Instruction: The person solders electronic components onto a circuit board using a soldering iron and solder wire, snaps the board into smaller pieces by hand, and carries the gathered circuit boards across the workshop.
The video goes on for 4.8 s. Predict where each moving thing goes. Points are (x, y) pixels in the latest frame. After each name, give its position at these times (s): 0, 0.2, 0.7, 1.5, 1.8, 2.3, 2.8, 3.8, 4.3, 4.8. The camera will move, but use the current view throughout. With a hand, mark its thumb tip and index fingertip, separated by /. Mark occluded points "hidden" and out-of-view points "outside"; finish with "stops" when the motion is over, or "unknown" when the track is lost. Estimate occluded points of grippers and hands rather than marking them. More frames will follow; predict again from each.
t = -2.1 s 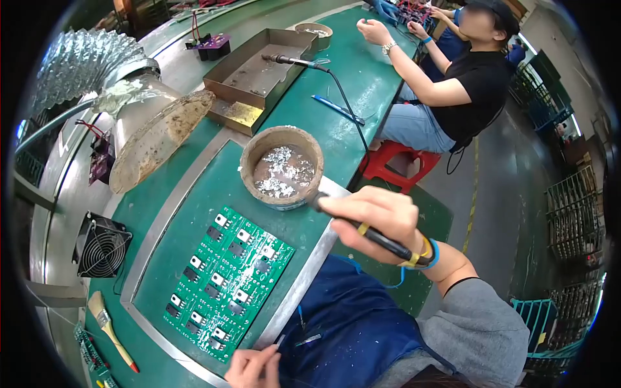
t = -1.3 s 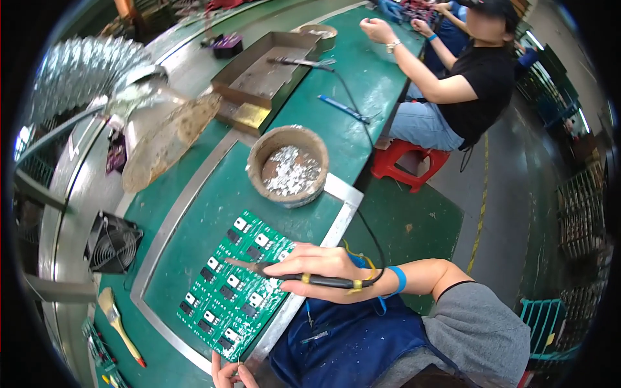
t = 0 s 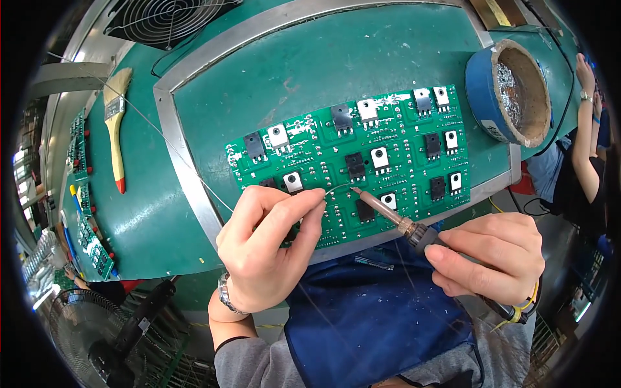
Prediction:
black and yellow soldering iron: (431, 242) (427, 240) (419, 251) (440, 246) (439, 237) (438, 236) (436, 236) (451, 233) stops
thin silver solder wire: (231, 210) (232, 210) (239, 208) (240, 208) (246, 204) (249, 200) (237, 193) (252, 188) (252, 188) (254, 182)
left hand: (311, 209)/(313, 194) (311, 208)/(314, 192) (318, 207)/(323, 191) (320, 211)/(328, 194) (326, 207)/(334, 187) (329, 207)/(340, 186) (326, 201)/(334, 183) (339, 203)/(347, 184) (337, 199)/(348, 180) (343, 199)/(354, 179)
right hand: (435, 269)/(435, 253) (432, 269)/(432, 251) (425, 274)/(426, 260) (438, 285)/(450, 254) (438, 275)/(447, 246) (438, 274)/(446, 246) (440, 273)/(447, 243) (453, 265)/(461, 242) (449, 266)/(455, 245) (448, 267)/(456, 245)

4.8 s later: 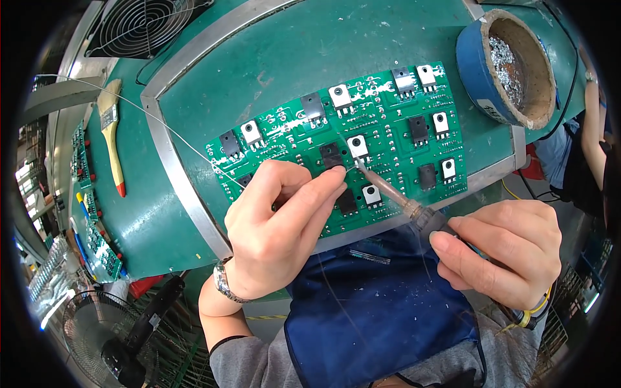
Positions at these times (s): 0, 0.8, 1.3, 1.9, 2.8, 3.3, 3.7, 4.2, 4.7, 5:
black and yellow soldering iron: (435, 226) (454, 232) (444, 226) (440, 224) (557, 168) (553, 184) (561, 188) (565, 181) (453, 198) (416, 192)
thin silver solder wire: (233, 179) (236, 177) (237, 175) (237, 174) (215, 176) (235, 137) (189, 138) (177, 134) (181, 175) (187, 172)
left hand: (326, 191)/(333, 171) (324, 190)/(333, 172) (329, 194)/(343, 176) (327, 192)/(343, 173) (307, 186)/(314, 166) (229, 143)/(233, 132) (262, 112)/(260, 110) (279, 138)/(286, 120) (280, 158)/(279, 142) (280, 159)/(277, 144)
right hand: (438, 265)/(446, 241) (451, 269)/(463, 241) (447, 259)/(454, 238) (442, 264)/(450, 237) (551, 188)/(562, 167) (544, 189)/(565, 176) (546, 188)/(572, 177) (559, 193)/(573, 172) (463, 234)/(469, 201) (430, 222)/(423, 196)

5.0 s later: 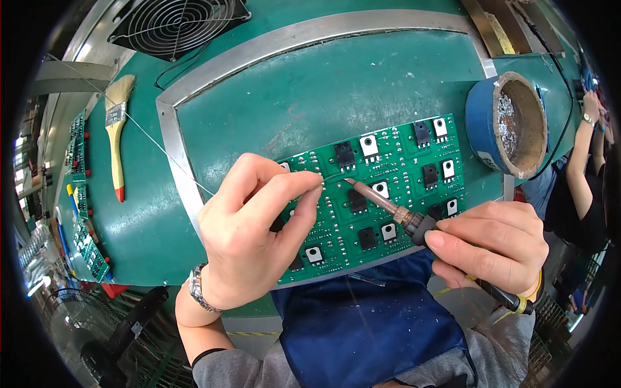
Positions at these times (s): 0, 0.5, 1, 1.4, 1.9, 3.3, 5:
black and yellow soldering iron: (427, 233) (419, 232) (425, 236) (431, 239) (428, 226) (554, 197) (447, 221)
thin silver solder wire: (212, 194) (218, 191) (221, 186) (219, 184) (229, 182) (219, 162) hidden
left hand: (306, 192)/(309, 180) (310, 192)/(318, 179) (310, 189)/(321, 175) (312, 187)/(318, 174) (320, 191)/(331, 175) (304, 160)/(305, 149) unknown

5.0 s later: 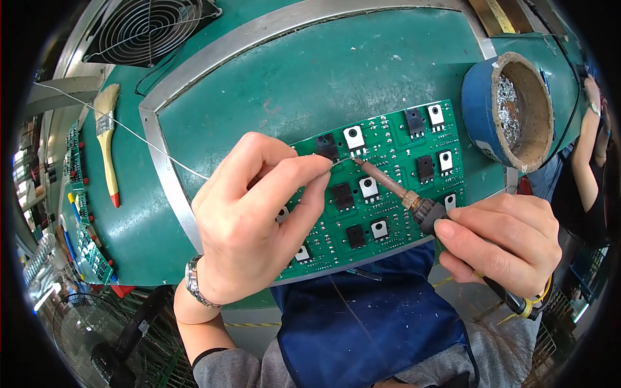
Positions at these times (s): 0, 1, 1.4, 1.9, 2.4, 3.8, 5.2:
black and yellow soldering iron: (437, 221) (446, 228) (448, 223) (445, 219) (445, 220) (544, 206) (442, 221)
thin silver solder wire: hidden (212, 175) (219, 170) (221, 167) (223, 164) (176, 205) (217, 175)
right hand: (439, 256)/(449, 223) (446, 269)/(460, 233) (446, 260)/(459, 225) (446, 261)/(458, 221) (446, 260)/(461, 222) (546, 224)/(557, 203) (443, 255)/(452, 226)

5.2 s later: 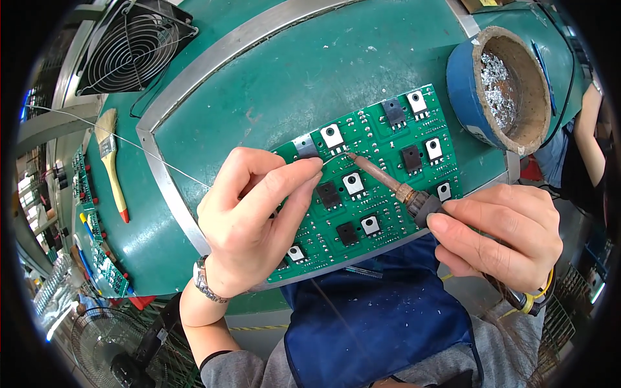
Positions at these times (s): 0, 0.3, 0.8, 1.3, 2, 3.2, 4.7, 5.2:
black and yellow soldering iron: (432, 212) (432, 212) (445, 223) (554, 171) (525, 175) (477, 154) (476, 151) (480, 154)
thin silver solder wire: (207, 185) (208, 184) (198, 185) (186, 185) (181, 177) (164, 181) (191, 124) (181, 232)
left hand: (306, 180)/(312, 163) (308, 179)/(313, 161) (298, 180)/(303, 162) (284, 179)/(288, 163) (270, 154)/(273, 142) (235, 162)/(239, 148) (183, 150)/(185, 139) (248, 227)/(256, 222)
right hand: (436, 248)/(441, 218) (437, 248)/(441, 216) (445, 260)/(455, 225) (549, 198)/(561, 175) (534, 184)/(529, 153) (479, 155)/(478, 129) (481, 153)/(474, 126) (490, 162)/(484, 137)

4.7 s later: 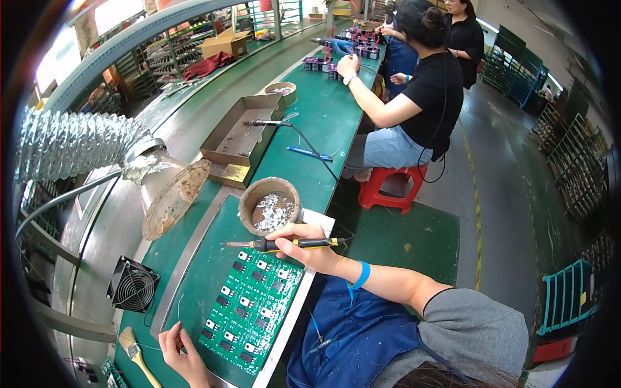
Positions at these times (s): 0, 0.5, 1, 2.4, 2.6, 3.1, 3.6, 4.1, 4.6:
black and yellow soldering iron: (279, 244) (278, 244) (319, 225) (259, 306) (251, 323) (243, 334) (244, 338) stops
thin silver solder wire: (179, 318) (192, 359) (257, 348) (189, 363) (195, 365) (197, 366) (198, 366) stops
left hand: (181, 332)/(179, 326) (226, 349)/(223, 340) (252, 360)/(250, 351) (199, 353)/(190, 346) (203, 355)/(194, 350) (204, 358)/(195, 355) (204, 358)/(196, 356) (207, 357)/(199, 354) (209, 357)/(200, 353)
right hand: (279, 243)/(270, 238) (283, 242)/(274, 237) (318, 229)/(311, 218) (276, 319)/(254, 302) (267, 331)/(244, 321) (259, 341)/(237, 335) (262, 344)/(239, 338) stops

